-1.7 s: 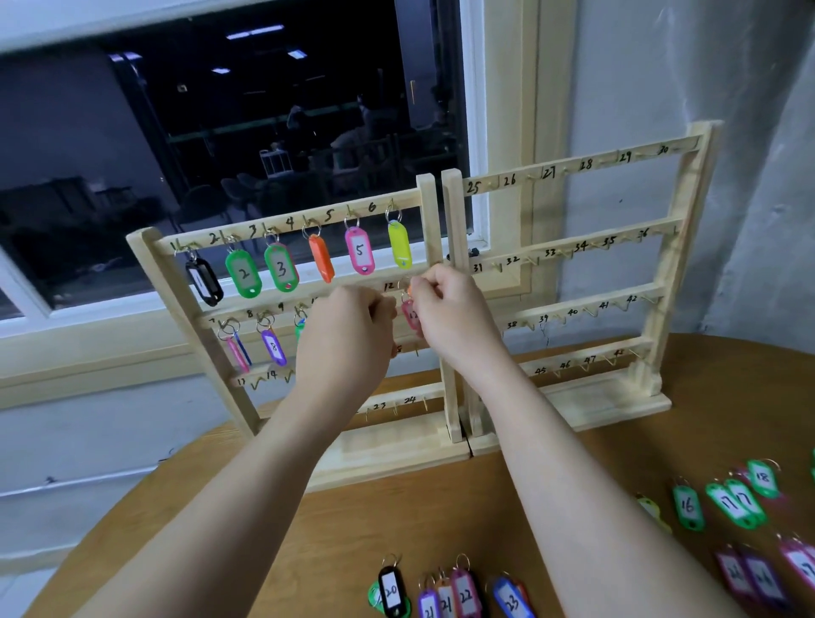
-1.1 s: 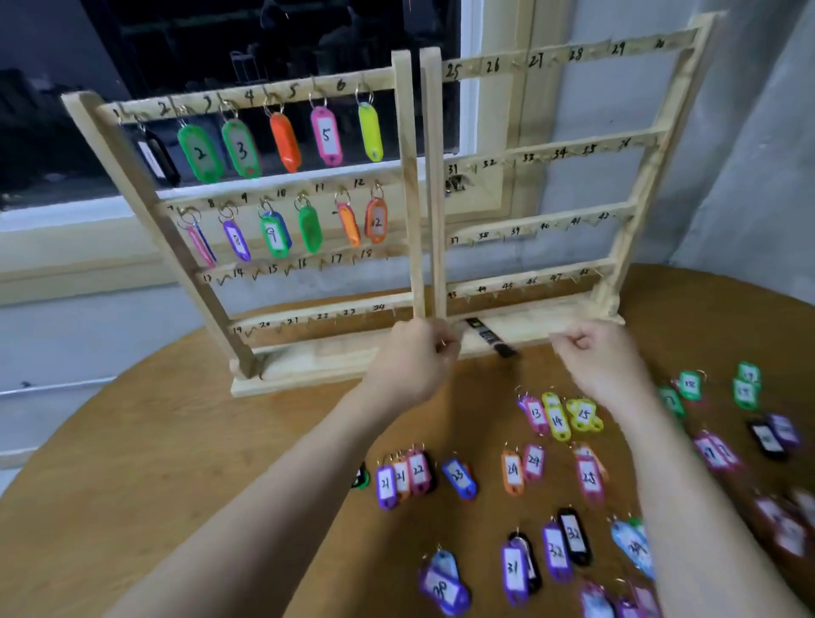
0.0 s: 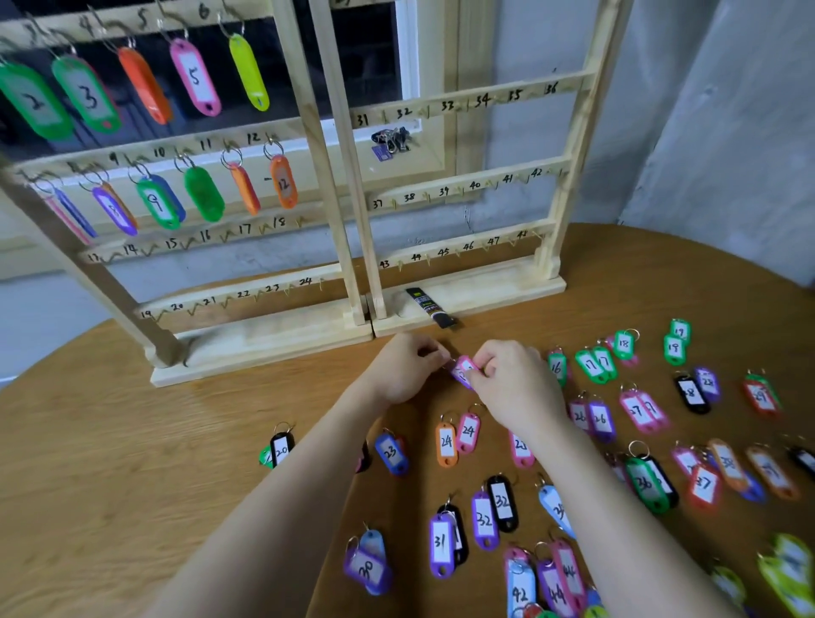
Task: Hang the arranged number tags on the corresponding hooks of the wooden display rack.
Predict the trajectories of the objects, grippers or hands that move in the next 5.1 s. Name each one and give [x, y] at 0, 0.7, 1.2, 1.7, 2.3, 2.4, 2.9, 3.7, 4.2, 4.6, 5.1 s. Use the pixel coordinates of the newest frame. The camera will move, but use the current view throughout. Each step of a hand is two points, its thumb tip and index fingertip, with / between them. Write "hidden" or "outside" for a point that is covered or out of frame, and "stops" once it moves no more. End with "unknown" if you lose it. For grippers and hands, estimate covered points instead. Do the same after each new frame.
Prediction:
purple number tag 13: [462, 373] [341, 347] [106, 297] [96, 284] [111, 284] [118, 284] [118, 298] [119, 297] [140, 281] stops
pink number tag 13: [470, 367] [432, 312] [205, 303] [133, 287] [128, 270] [127, 271] [114, 276] [120, 274] [129, 285] stops
left hand: [444, 350]/[449, 358] [340, 319]/[345, 338] [85, 260]/[96, 273] [81, 251]/[88, 257] [86, 256]/[100, 258] [88, 258]/[101, 259] [86, 279]/[108, 292] [89, 271]/[106, 289] [115, 323]/[126, 343] [337, 358]/[339, 365] [492, 360]/[483, 347]
right hand: [468, 363]/[474, 364] [427, 306]/[426, 318] [195, 293]/[194, 323] [128, 272]/[134, 301] [129, 259]/[119, 284] [128, 260]/[117, 285] [113, 269]/[106, 293] [113, 265]/[97, 290] [201, 342]/[199, 366] [413, 352]/[418, 372] [519, 354]/[518, 365]

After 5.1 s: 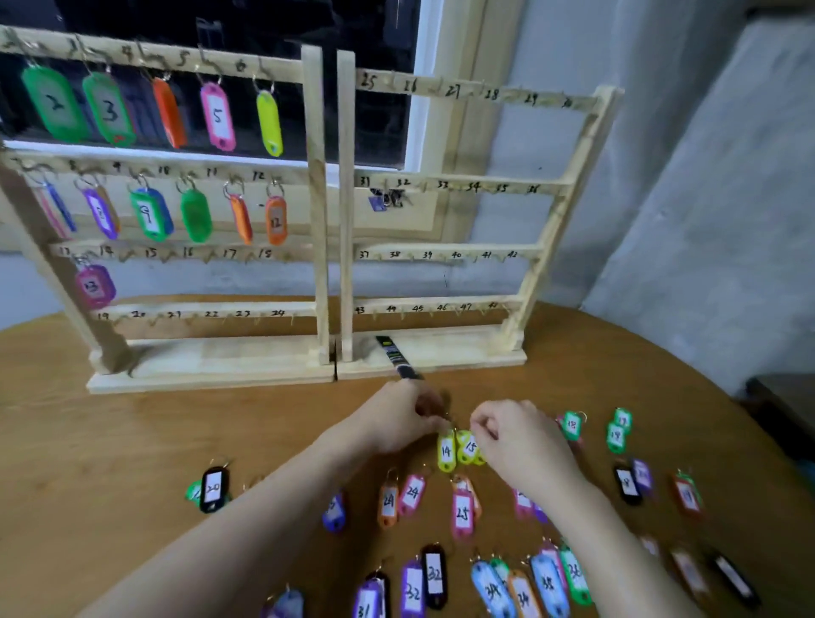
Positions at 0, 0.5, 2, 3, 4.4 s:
yellow number tag 14: [446, 451] [436, 446] [338, 422] [128, 277] [119, 295]
yellow number tag 14: [445, 434] [448, 435] [404, 409] [155, 296] [124, 267]
left hand: [447, 423]/[441, 409] [436, 426]/[436, 425] [348, 399]/[352, 403] [104, 256]/[111, 265] [109, 268]/[119, 283]
right hand: [474, 421]/[471, 433] [444, 434]/[448, 426] [394, 402]/[397, 401] [157, 285]/[140, 282] [114, 251]/[105, 262]

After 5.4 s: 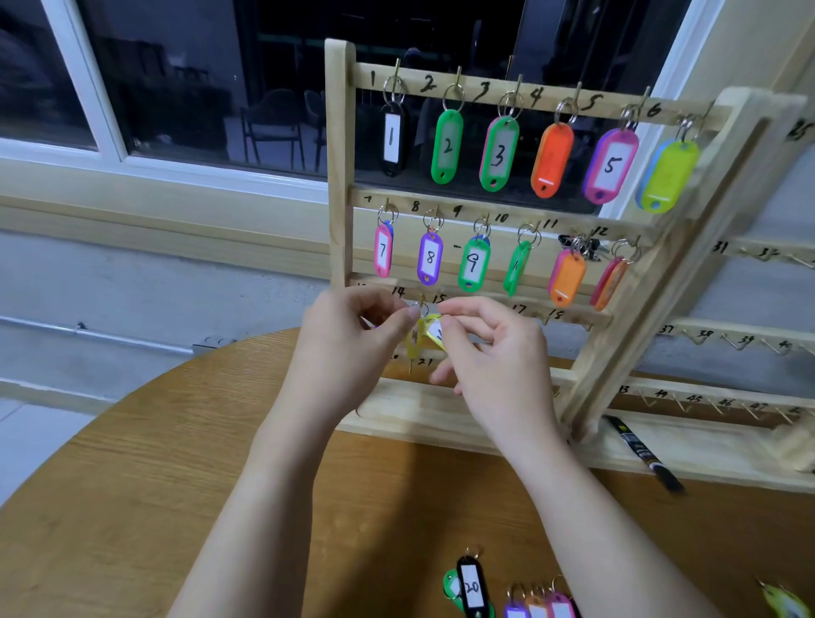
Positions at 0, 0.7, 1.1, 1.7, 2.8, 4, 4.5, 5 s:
yellow number tag 14: [437, 331] [435, 328] [431, 327] [417, 330] stops
yellow number tag 15: hidden hidden hidden hidden [768, 594] [466, 336] [449, 342] [456, 338]
yellow number tag 15: [786, 603] [786, 603] [786, 603] hidden [808, 614] [512, 390] [492, 358] [456, 335]
left hand: [413, 309]/[412, 328] [416, 302]/[416, 318] [409, 302]/[416, 330] [528, 417]/[528, 443] [770, 582]/[770, 590] [462, 300]/[464, 318] [447, 306]/[438, 341] [412, 331]/[412, 369]
right hand: [447, 319]/[437, 312] [445, 318]/[436, 309] [443, 317]/[430, 307] [634, 459]/[630, 471] [798, 584]/[794, 596] [520, 359]/[510, 393] [507, 330]/[485, 358] [480, 315]/[459, 345]

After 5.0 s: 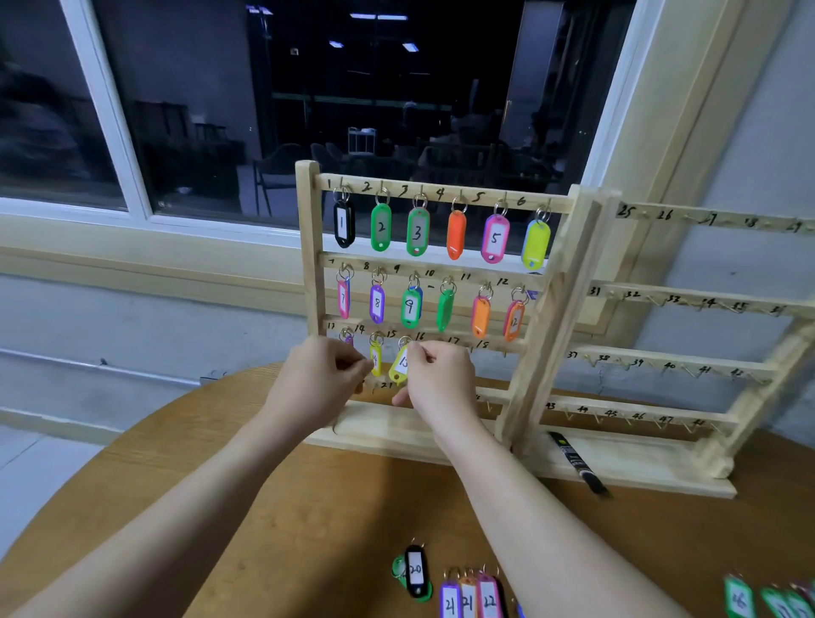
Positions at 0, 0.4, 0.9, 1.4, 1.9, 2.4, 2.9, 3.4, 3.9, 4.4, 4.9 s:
green number tag 16: [739, 596] [739, 596] [740, 600] [741, 603] [687, 577] [611, 513] [544, 479] [456, 398] [434, 368] stops
pink number tag 16: hidden hidden hidden hidden [745, 603] [694, 556] [604, 509] [524, 403] [485, 371] [437, 359] [456, 382]
left hand: [367, 359]/[364, 388] [379, 412]/[377, 431] [591, 518]/[571, 540] [763, 610]/[721, 588] [695, 575]/[688, 580] [623, 509]/[621, 517] [556, 470]/[560, 470] [454, 372]/[458, 400] [427, 346]/[438, 367] [420, 368]/[422, 388] [444, 406]/[447, 424]
right hand: [420, 345]/[405, 370] [435, 388]/[433, 418] [734, 578]/outside outside [753, 592]/[759, 603] [705, 566]/[711, 560] [606, 516]/[597, 514] [511, 394]/[499, 414] [484, 359]/[472, 382] [445, 354]/[432, 372] [466, 379]/[448, 391]

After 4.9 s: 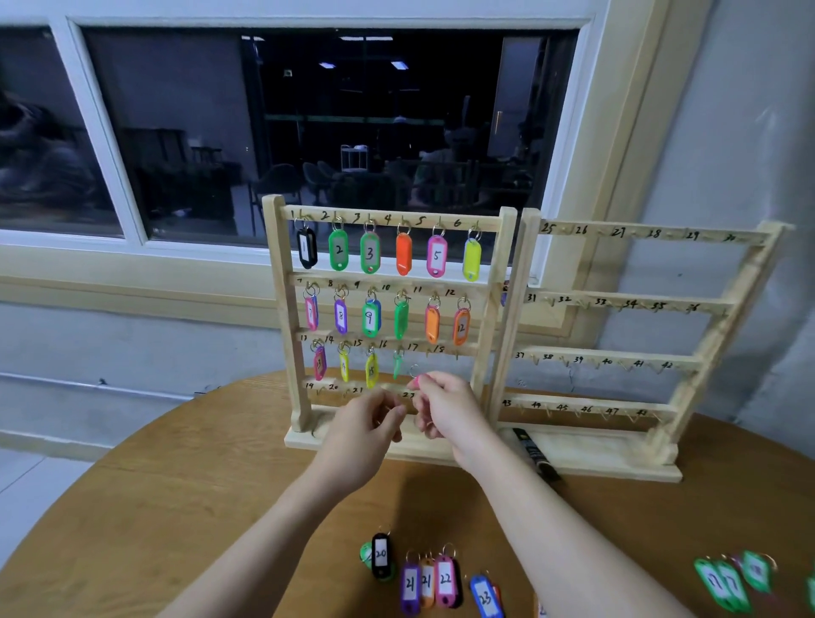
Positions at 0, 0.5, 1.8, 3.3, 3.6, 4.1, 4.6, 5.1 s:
pink number tag 16: [416, 384] [399, 363] [398, 372] stops
green number tag 17: [713, 581] [713, 581] [716, 584] [421, 408] [412, 364] [417, 369] [421, 373] [421, 373]
green number tag 17: [732, 584] [732, 584] [734, 584] [493, 435] [462, 382] [451, 364] [442, 369] [442, 359]
left hand: [401, 405]/[404, 421] [363, 398]/[365, 413] [710, 561]/[689, 548] [422, 380]/[424, 389] [415, 340]/[413, 354] [414, 351]/[415, 381] [395, 369]/[396, 398] [386, 375]/[389, 398]
right hand: [424, 381]/[409, 392] [404, 362]/[390, 371] [745, 593]/outside [487, 434]/[487, 456] [463, 376]/[454, 399] [450, 363]/[444, 380] [441, 364]/[435, 370] [438, 352]/[433, 368]

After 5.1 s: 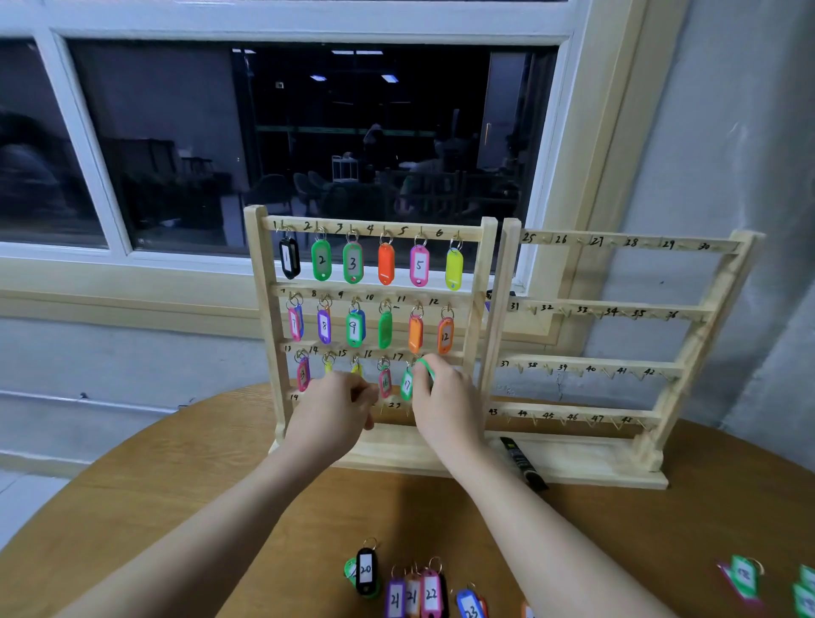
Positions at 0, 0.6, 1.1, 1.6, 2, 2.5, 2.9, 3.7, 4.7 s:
green number tag 17: [427, 368] [414, 386] [414, 386] [414, 386] [414, 386] [414, 386] [414, 386] [414, 386] hidden
green number tag 18: [744, 575] [744, 575] [744, 575] [745, 578] [739, 582] [749, 536] [633, 495] [453, 375] [467, 369]
pink number tag 18: [735, 582] [735, 582] [735, 582] [735, 582] [738, 597] [731, 582] [538, 491] [429, 379] [436, 387]
left hand: [370, 385]/[373, 409] [491, 428]/[488, 458] [724, 573]/[703, 566] [728, 575]/[733, 571] [719, 564]/[725, 575] [712, 550]/[717, 564] [529, 465]/[536, 483] [429, 348]/[435, 371] [430, 361]/[425, 383]
right hand: [422, 362]/[417, 378] [543, 453]/[559, 487] outside [734, 564]/[779, 588] [732, 563]/[747, 587] [743, 541]/[748, 553] [632, 479]/[636, 512] [460, 362]/[449, 390] [452, 360]/[441, 367]

